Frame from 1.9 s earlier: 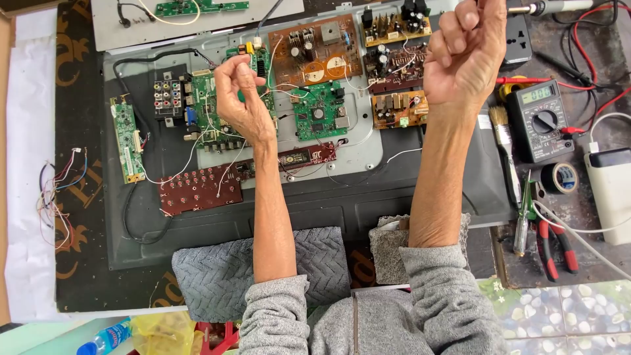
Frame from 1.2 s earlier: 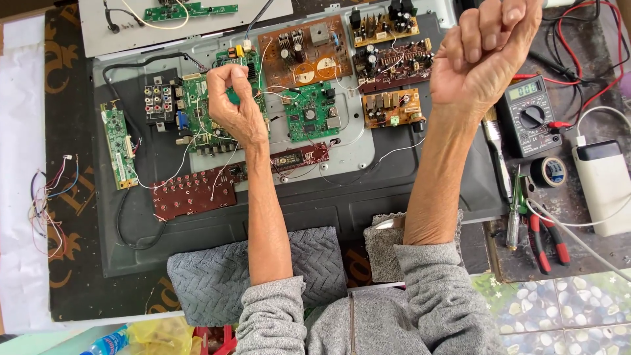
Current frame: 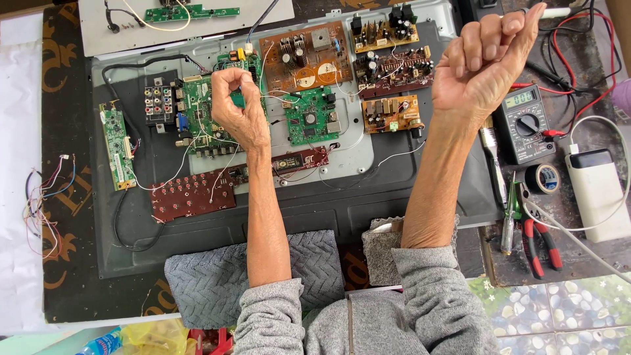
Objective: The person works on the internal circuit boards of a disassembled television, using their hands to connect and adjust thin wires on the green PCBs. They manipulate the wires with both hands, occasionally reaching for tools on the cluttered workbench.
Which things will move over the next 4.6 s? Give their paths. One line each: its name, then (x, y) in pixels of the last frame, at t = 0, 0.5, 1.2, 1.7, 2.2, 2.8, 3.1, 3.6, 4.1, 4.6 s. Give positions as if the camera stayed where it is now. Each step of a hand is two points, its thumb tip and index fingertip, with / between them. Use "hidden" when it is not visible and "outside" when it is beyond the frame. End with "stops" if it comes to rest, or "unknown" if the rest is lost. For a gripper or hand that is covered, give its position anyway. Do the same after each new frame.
thin white wire: (264, 95) (263, 96) (273, 93) (298, 84) (304, 87) stops
left hand: (243, 79)/(247, 80) (240, 78)/(244, 79) (250, 74)/(259, 83) (304, 79)/(293, 71) (312, 82)/(296, 66) (311, 81)/(295, 64) (310, 82)/(295, 66) (309, 79)/(294, 64) (306, 79)/(287, 55) (308, 81)/(288, 56)
right hand: (544, 14)/(509, 32) (523, 9)/(512, 10) (424, 14)/(421, 31) (303, 88)/(302, 83) (308, 90)/(314, 86) stops

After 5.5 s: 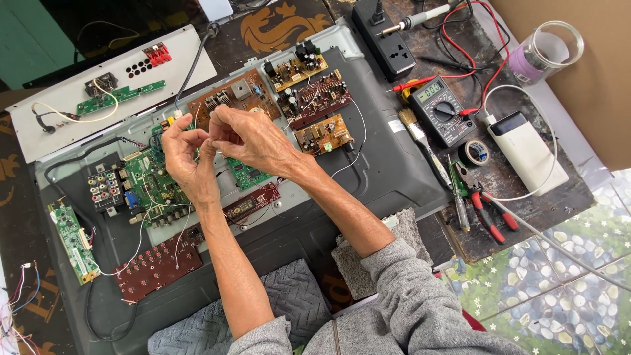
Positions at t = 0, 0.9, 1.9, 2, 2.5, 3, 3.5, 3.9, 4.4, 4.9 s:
thin white wire: (211, 142) (224, 146) (218, 149) (217, 150) (215, 153) (222, 148) (219, 147) (220, 146) (224, 142) (224, 141)
left hand: (214, 134)/(189, 116) (219, 138)/(217, 145) (212, 136)/(210, 149) (209, 136)/(208, 148) (204, 137)/(208, 144) (215, 136)/(216, 140) (214, 136)/(215, 143) (213, 136)/(216, 142) stops
right hand: (218, 144)/(218, 138) (284, 120)/(281, 121) (260, 142)/(260, 133) (260, 142)/(258, 133) (255, 140)/(254, 134) (259, 142)/(254, 135) (260, 142)/(259, 134) stops

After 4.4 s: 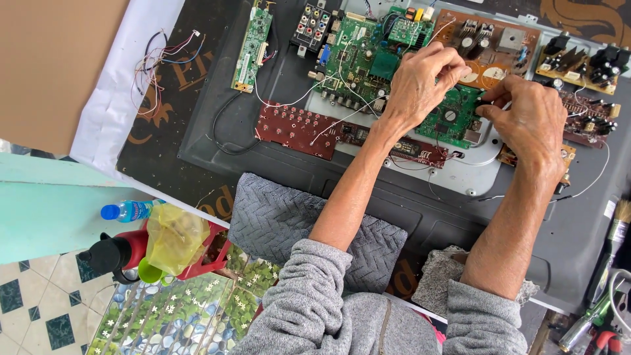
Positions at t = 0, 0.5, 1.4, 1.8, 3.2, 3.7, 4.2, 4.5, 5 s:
thin white wire: (461, 81) (463, 80) (435, 72) (433, 68) (438, 70) (444, 70) (447, 72) stops
left hand: (466, 70)/(460, 72) (468, 70)/(459, 72) (434, 35)/(441, 33) (421, 30)/(430, 27) (430, 32)/(438, 32) (440, 31)/(447, 33) (447, 36)/(452, 40) (452, 37)/(454, 42) (462, 43)/(457, 53)

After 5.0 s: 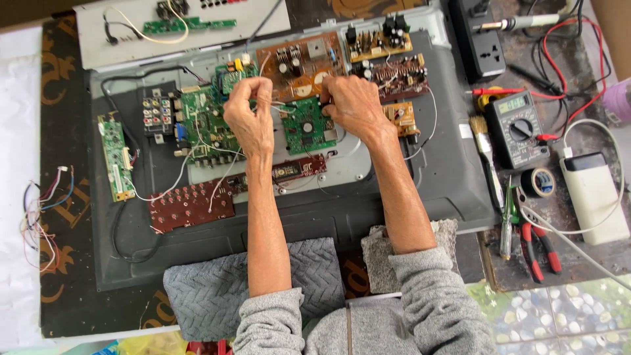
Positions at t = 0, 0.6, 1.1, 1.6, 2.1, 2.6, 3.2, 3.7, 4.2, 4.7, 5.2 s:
thin white wire: (277, 105) (280, 108) (280, 110) (280, 106) (267, 106) (261, 107) (262, 106) (267, 105) (272, 103) (280, 106) (282, 106)
left hand: (267, 78)/(271, 85) (273, 82)/(274, 89) (273, 82)/(274, 88) (272, 81)/(274, 88) (247, 79)/(260, 81) (224, 86)/(242, 82) (235, 82)/(252, 82) (244, 81)/(258, 81) (252, 81)/(264, 83) (269, 79)/(274, 86) (273, 81)/(276, 88)

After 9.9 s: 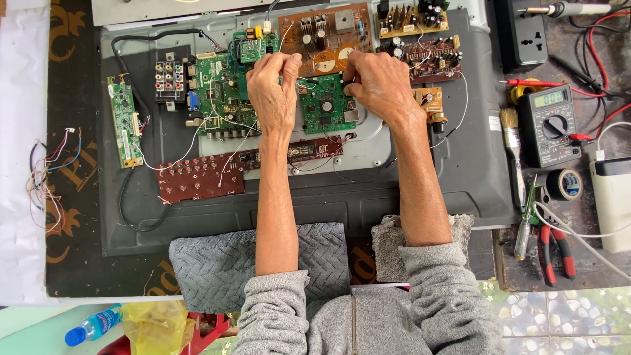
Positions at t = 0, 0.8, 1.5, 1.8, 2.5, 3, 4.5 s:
left hand: (298, 56)/(295, 72) (300, 57)/(299, 71) (300, 57)/(301, 74) (300, 58)/(301, 75) (285, 52)/(293, 65) (282, 51)/(291, 61) (255, 228)/(253, 217)
right hand: (348, 87)/(350, 78) (347, 89)/(349, 78) (348, 88)/(349, 79) (348, 88)/(350, 79) (348, 87)/(349, 78) (348, 88)/(349, 79) (355, 91)/(369, 86)

